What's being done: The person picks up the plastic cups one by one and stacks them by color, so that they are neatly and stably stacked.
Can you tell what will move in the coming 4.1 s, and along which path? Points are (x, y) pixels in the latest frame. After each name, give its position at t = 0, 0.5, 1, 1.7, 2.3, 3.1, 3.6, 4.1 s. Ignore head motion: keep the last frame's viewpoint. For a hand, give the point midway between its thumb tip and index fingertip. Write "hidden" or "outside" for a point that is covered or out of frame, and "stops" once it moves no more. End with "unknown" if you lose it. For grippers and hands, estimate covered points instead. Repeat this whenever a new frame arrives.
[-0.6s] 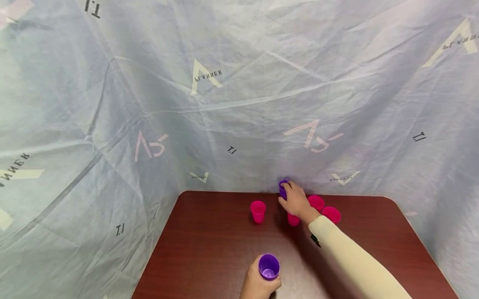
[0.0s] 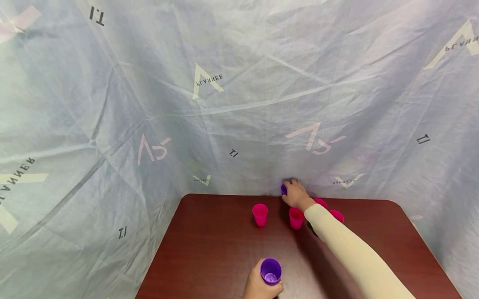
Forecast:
purple plastic cup: (284, 190) (284, 194) (281, 192) (283, 197) (287, 206) (285, 237) (280, 251) (277, 258)
right hand: (284, 189) (285, 191) (282, 191) (279, 199) (282, 207) (285, 224) (280, 237) (272, 250)

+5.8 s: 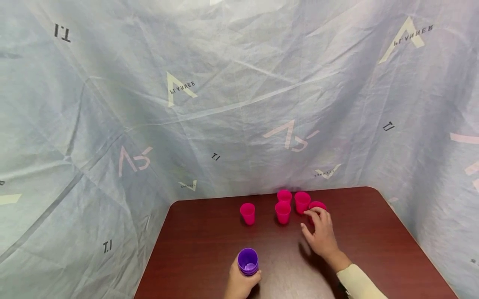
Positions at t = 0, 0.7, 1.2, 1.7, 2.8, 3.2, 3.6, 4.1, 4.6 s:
stack of purple plastic cups: (249, 271) (230, 265) stops
purple plastic cup: (248, 260) (228, 254) stops
pink plastic cup: (317, 207) (314, 209) (314, 217) (297, 232) (274, 255) (271, 260) (267, 264) stops
left hand: (256, 263) (238, 260) (235, 257) (231, 263) (247, 292) (265, 278) (267, 272) (267, 265) (269, 264)
right hand: (304, 220) (312, 208) (313, 214) (294, 231) (268, 255) (265, 261) (263, 265) (266, 252) (279, 217)

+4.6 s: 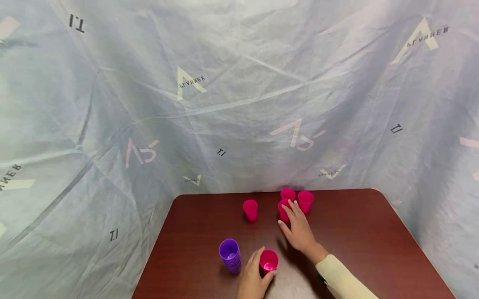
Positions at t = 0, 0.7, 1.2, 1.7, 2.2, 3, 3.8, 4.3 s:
pink plastic cup: (283, 211) (283, 211) (283, 211) (285, 211) (287, 218) (277, 243) (270, 257) (268, 259)
right hand: (282, 215) (280, 211) (284, 213) (286, 218) (288, 218) (276, 234) (265, 259) (263, 263)

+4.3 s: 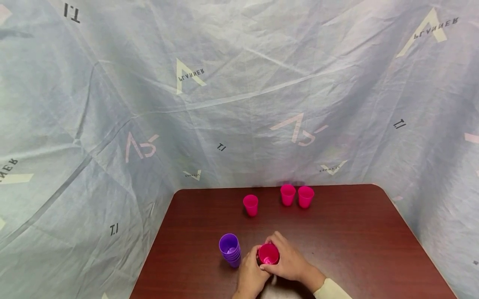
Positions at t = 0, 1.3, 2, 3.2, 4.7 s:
pink plastic cup: (305, 197) (305, 197) hidden (306, 200) (278, 237)
right hand: (263, 258) (291, 207) (298, 195) (306, 201) (280, 226)

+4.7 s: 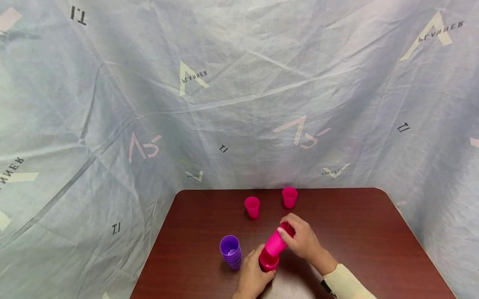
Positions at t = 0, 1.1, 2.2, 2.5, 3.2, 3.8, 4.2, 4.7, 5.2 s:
pink plastic cup: (278, 240) (269, 254) stops
pink plastic cup: (290, 198) (290, 198) (290, 198) (290, 198) (290, 198) (289, 197) (287, 202) (285, 211) (280, 224)
right hand: (281, 229) (261, 258) (274, 207) (275, 202) (284, 195) (285, 197) (282, 201) (278, 210) (276, 215)

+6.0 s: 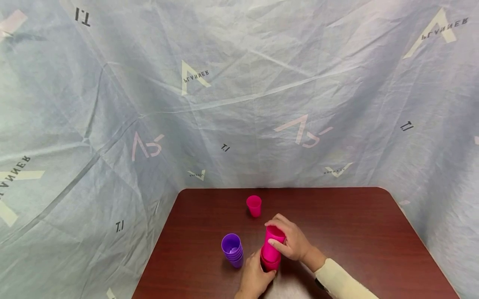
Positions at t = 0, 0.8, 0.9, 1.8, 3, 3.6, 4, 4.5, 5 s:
pink plastic cup: (273, 243) (270, 252) (270, 252) (269, 255) (268, 254) (268, 254) (267, 254) (268, 255) (267, 261)
pink plastic cup: (254, 206) (254, 206) (254, 206) (254, 206) (253, 207) (262, 212) (272, 214) (275, 226) (271, 241)
right hand: (268, 234) (262, 255) (262, 255) (261, 221) (253, 208) (259, 214) (265, 216) (273, 219) (268, 236)

